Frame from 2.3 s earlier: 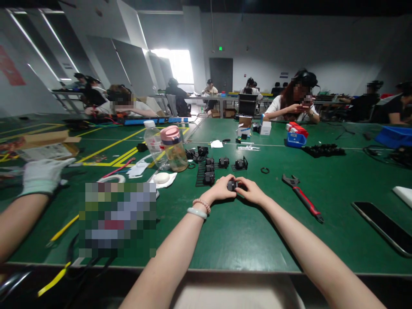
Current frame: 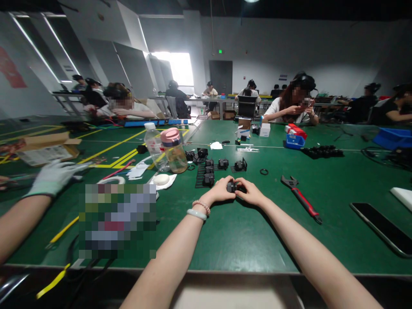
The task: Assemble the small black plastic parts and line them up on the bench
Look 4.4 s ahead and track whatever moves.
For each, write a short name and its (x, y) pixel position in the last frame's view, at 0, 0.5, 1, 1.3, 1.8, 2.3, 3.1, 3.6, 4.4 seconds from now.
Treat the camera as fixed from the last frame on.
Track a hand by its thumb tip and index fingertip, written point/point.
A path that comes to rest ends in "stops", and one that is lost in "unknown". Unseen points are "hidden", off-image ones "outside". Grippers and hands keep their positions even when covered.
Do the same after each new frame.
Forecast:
right hand: (238, 193)/(234, 183) (238, 193)/(234, 183) (238, 193)/(235, 183) (238, 193)/(235, 183) (239, 193)/(235, 183) (239, 193)/(235, 183) (239, 193)/(235, 183) (238, 192)/(235, 183) (213, 227)/(199, 215)

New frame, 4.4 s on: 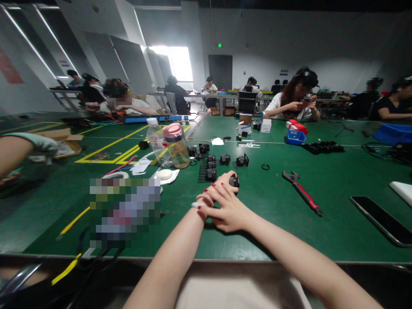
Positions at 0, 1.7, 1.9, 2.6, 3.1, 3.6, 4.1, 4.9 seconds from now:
right hand: (217, 219)/(203, 208) (208, 211)/(198, 204) (200, 223)/(191, 219) (209, 217)/(201, 214) (241, 183)/(240, 174) (241, 188)/(239, 179) (240, 185)/(237, 179) (241, 183)/(238, 179)

